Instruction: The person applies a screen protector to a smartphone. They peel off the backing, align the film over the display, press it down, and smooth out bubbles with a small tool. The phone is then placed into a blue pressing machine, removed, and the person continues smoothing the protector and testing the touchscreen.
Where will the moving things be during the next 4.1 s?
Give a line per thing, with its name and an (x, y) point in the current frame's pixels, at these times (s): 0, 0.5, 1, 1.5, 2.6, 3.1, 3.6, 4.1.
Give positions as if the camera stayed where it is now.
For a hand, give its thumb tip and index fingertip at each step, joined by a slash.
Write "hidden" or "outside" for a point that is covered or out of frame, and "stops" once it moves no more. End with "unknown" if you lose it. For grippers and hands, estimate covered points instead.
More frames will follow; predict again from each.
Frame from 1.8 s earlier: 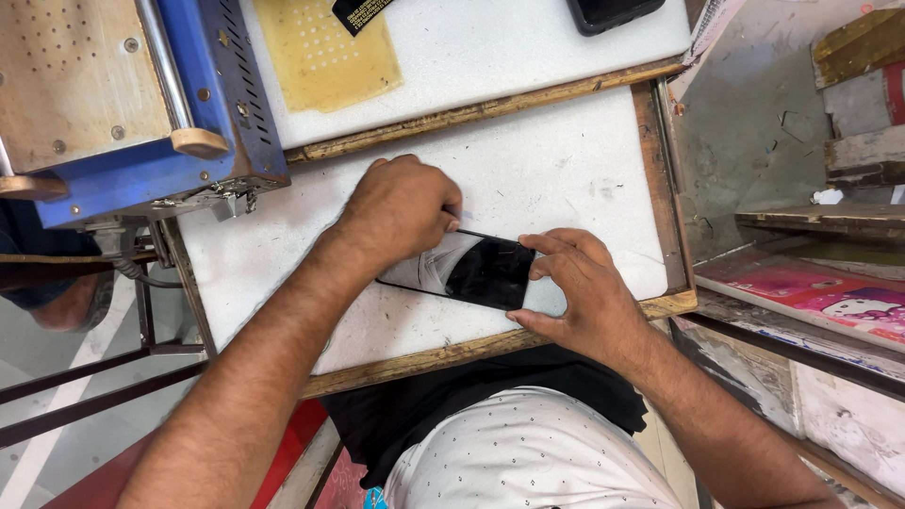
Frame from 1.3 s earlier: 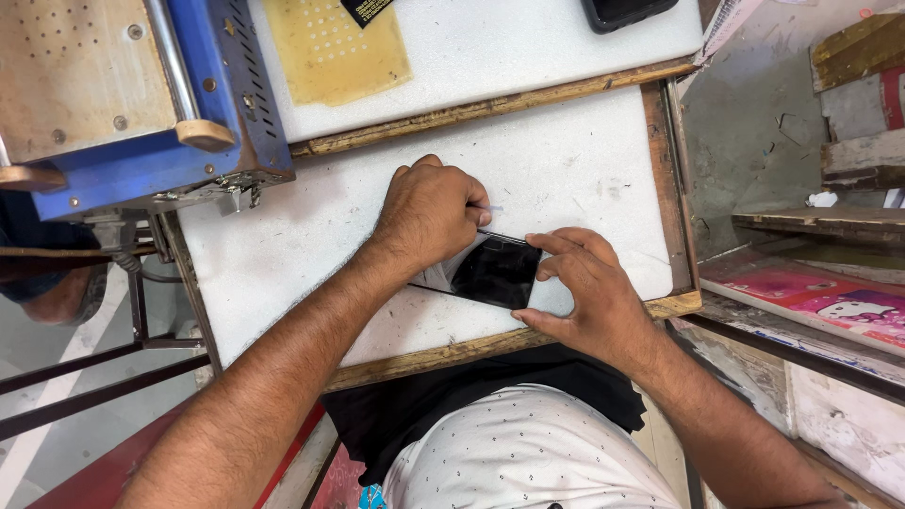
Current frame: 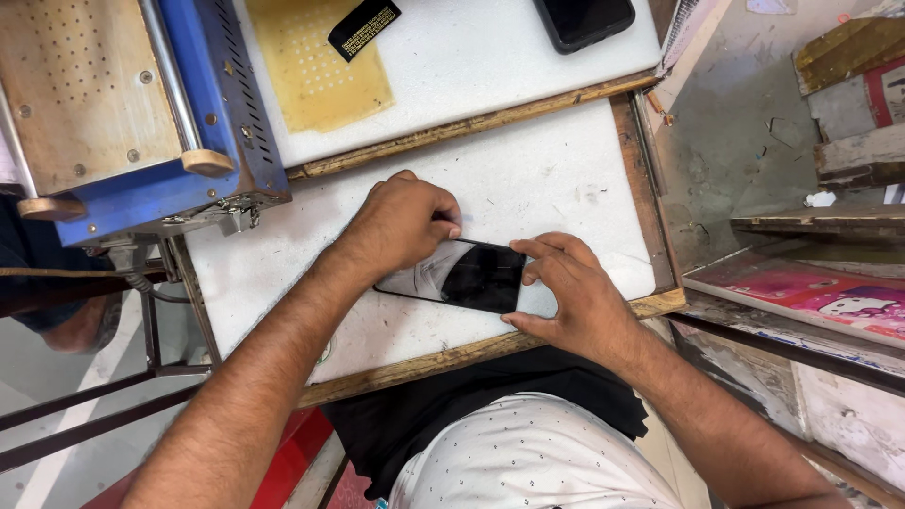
black smartphone with glossy screen: (451, 271) (458, 274) (450, 273) (459, 276) (464, 273) (455, 272) (447, 271) (416, 270)
thin translucent blue plastic sheet: (464, 221) (468, 223) (471, 225) hidden (492, 226) (482, 217) (388, 217) (368, 298)
left hand: (459, 234)/(453, 229) (492, 239)/(484, 240) (464, 240)/(457, 236) (493, 234)/(485, 239) (488, 233)/(482, 239) (474, 232)/(468, 232) (370, 228)/(371, 225) (362, 290)/(362, 293)
right hand: (509, 323)/(528, 283) (508, 323)/(528, 285) (505, 323)/(521, 247) (511, 324)/(524, 248) (513, 323)/(525, 246) (512, 324)/(527, 235) (513, 322)/(523, 240) (444, 320)/(419, 248)

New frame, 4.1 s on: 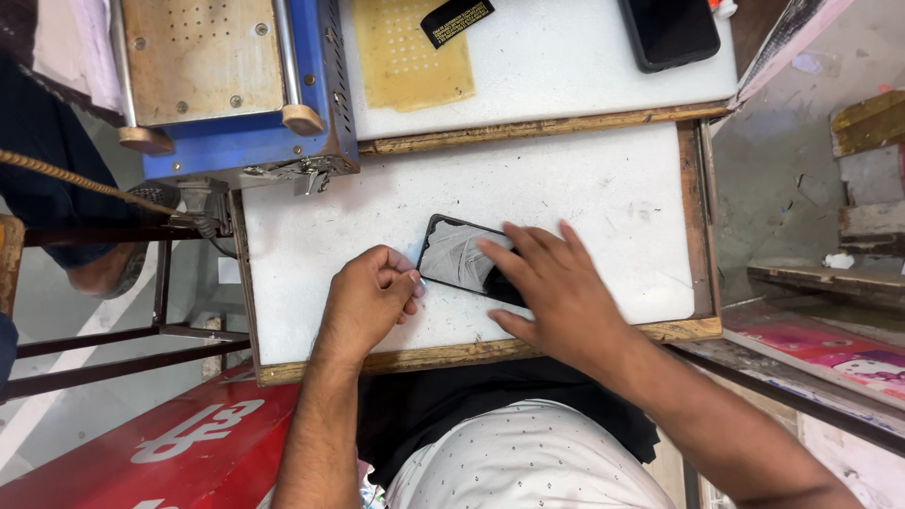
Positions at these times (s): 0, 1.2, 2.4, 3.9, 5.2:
black smartphone with glossy screen: (478, 262) (561, 251) (556, 214) (551, 254) (216, 111)
thin translucent blue plastic sheet: (420, 284) (516, 236) (502, 250) (506, 227) hidden
left hand: (415, 276)/(414, 279) (525, 246)/(521, 239) (495, 264)/(493, 265) (416, 304)/(416, 290) (286, 178)/(210, 123)
right hand: (494, 315)/(488, 240) (616, 239)/(604, 198) (634, 159)/(599, 147) (600, 248)/(517, 247) (437, 264)/(413, 217)

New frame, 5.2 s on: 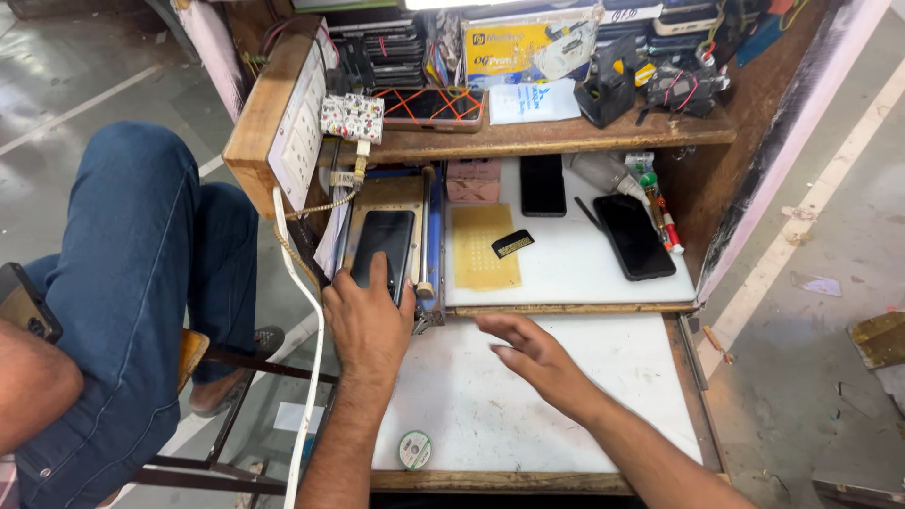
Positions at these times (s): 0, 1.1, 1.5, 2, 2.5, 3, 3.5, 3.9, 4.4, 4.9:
black smartphone with glossy screen: (383, 249) (384, 218) stops
large phone in a black case: (633, 236) (633, 236) (633, 236) (633, 236) (633, 236) (635, 215) (626, 181) (637, 198) stops
left hand: (408, 289)/(378, 254) (409, 237)/(386, 208) (411, 238)/(391, 206) stops
right hand: (498, 351)/(483, 323) (609, 366)/(596, 355) (616, 373)/(603, 361) (618, 368)/(603, 362) (609, 367)/(593, 358) (620, 240)/(639, 197) (603, 204)/(630, 153) (602, 293)/(603, 276) (614, 331)/(611, 318) (613, 330)/(610, 320)

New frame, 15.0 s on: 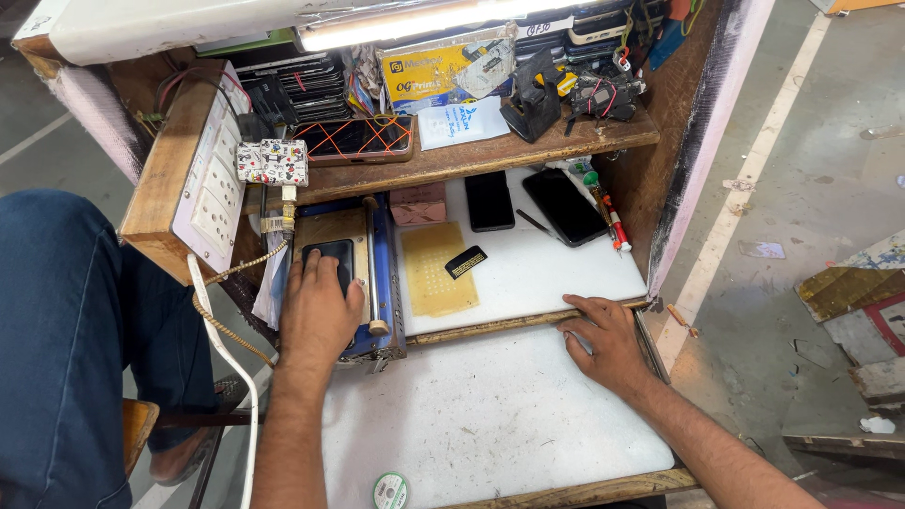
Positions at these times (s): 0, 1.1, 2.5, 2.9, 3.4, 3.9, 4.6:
black smartphone with glossy screen: (330, 264) (328, 279) (329, 284) (329, 285) (326, 282) (472, 373) (493, 401)
left hand: (358, 281)/(331, 258) (363, 338)/(345, 305) (359, 344)/(342, 309) (359, 343)/(342, 309) (342, 323)/(328, 295) (411, 325)/(441, 333) (372, 440)/(357, 430)
right hand: (570, 337)/(565, 329) (567, 338)/(562, 328) (570, 339)/(565, 330) (569, 338)/(564, 330) (569, 340)/(564, 332) (578, 329)/(555, 316) (542, 423)/(529, 382)

